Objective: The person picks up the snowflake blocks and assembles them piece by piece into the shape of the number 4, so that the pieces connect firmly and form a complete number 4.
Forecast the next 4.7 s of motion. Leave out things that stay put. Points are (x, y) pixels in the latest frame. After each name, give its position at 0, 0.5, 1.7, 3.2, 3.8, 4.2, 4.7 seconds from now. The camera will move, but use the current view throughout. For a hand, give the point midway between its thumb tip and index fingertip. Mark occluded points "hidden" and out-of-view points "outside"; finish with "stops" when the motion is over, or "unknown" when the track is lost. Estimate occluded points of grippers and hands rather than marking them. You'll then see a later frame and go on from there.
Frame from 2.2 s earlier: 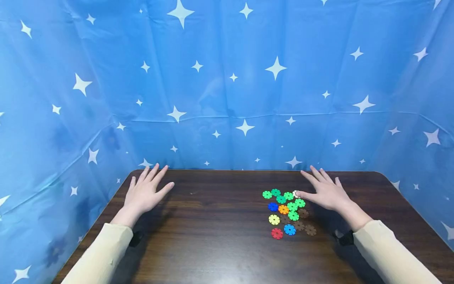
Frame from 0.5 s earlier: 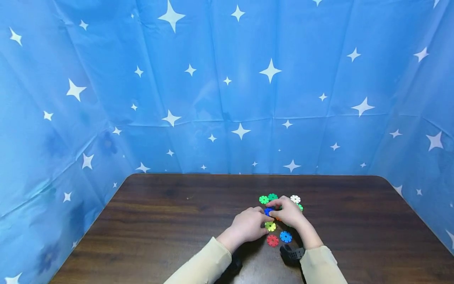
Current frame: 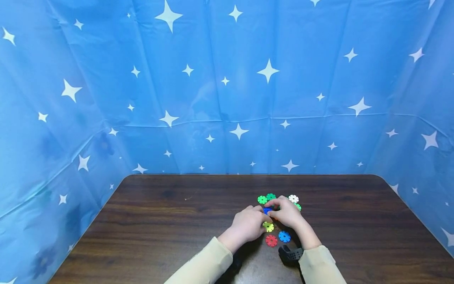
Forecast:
yellow snowflake block: (268, 226) (264, 227) (240, 206) (242, 208) (241, 203) (238, 203) (236, 200)
dark blue snowflake block: (267, 211) (268, 212) (250, 207) (248, 205) (248, 201) (246, 199) (244, 197)
left hand: (261, 220) (256, 221) (233, 203) (234, 204) (238, 199) (241, 200) (238, 196)
right hand: (259, 205) (261, 206) (246, 201) (243, 200) (243, 197) (242, 198) (258, 196)

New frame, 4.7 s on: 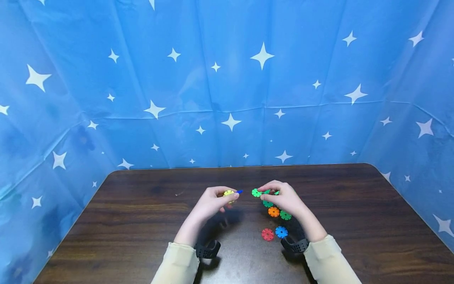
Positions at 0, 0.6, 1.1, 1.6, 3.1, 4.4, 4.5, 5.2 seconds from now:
dark green snowflake block: (268, 203) (268, 203) (268, 203) (265, 196) (247, 196) (249, 195) (248, 195) (243, 200)
left hand: (232, 191) (228, 191) (228, 191) (228, 190) (235, 195) (237, 195) (238, 196) (239, 198)
right hand: (252, 190) (259, 197) (259, 198) (257, 189) (243, 189) (243, 186) (242, 187) (238, 190)

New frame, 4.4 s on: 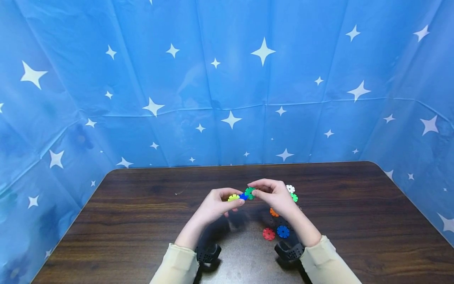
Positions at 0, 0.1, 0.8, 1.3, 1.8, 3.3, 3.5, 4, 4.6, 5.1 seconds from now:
yellow snowflake block: (233, 198) (233, 200) (228, 202) (223, 198) (222, 197) (224, 205) stops
dark blue snowflake block: (243, 196) (243, 197) hidden hidden hidden (228, 203) stops
dark green snowflake block: (250, 193) (249, 194) (243, 198) (240, 193) (239, 191) (238, 193) stops
light green snowflake block: (257, 191) (257, 191) (257, 191) (257, 191) (257, 191) (251, 185) (248, 186) (246, 188) (244, 190) (244, 192)
right hand: (244, 185) (243, 186) (238, 189) (252, 181) (249, 186) (245, 179) (244, 180) (242, 182) (240, 185) (240, 188)

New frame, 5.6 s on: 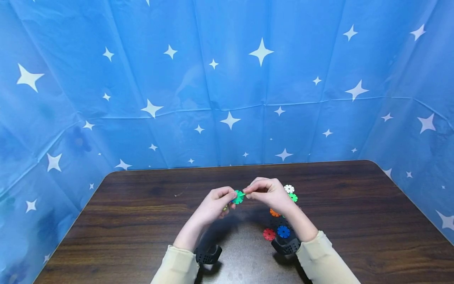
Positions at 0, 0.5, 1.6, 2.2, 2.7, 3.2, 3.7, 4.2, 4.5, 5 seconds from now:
light green snowflake block: (244, 194) (242, 194) (242, 189) stops
orange snowflake block: (275, 212) (275, 212) (275, 212) (274, 211) (275, 210) (274, 203) (255, 182) (249, 178) (246, 180) (245, 182)
left hand: (232, 193) (237, 189) (236, 188) stops
right hand: (240, 189) (238, 190) (266, 200) (266, 204) (267, 204) (267, 196) (250, 175) (243, 172) (241, 174) (239, 176)

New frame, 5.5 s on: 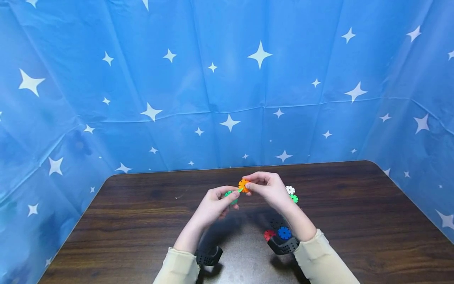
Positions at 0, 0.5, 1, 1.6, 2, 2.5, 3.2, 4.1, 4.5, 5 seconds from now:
dark green snowflake block: (266, 191) (266, 191) (266, 191) (266, 191) (266, 191) (264, 191) (258, 176) (254, 178) (252, 180) (251, 181)
right hand: (238, 179) (237, 180) (244, 175) (257, 181) (258, 185) (256, 186) (252, 171) (249, 173) (247, 175) (246, 177)

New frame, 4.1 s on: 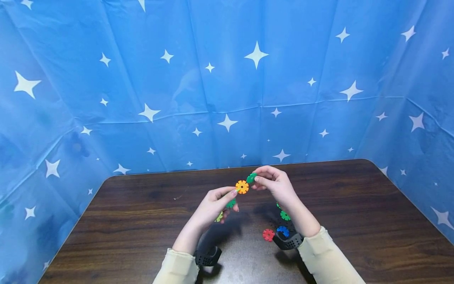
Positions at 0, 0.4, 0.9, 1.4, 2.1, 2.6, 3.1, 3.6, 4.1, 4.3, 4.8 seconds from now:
light green snowflake block: (277, 193) (277, 193) (277, 193) (277, 193) (277, 193) (277, 193) (278, 192) (278, 191) (271, 183) (265, 176) (257, 175)
right hand: (247, 173) (245, 175) (244, 177) (243, 178) (249, 174) (265, 180) (268, 185) (268, 187) (262, 176) (257, 170) (252, 168)

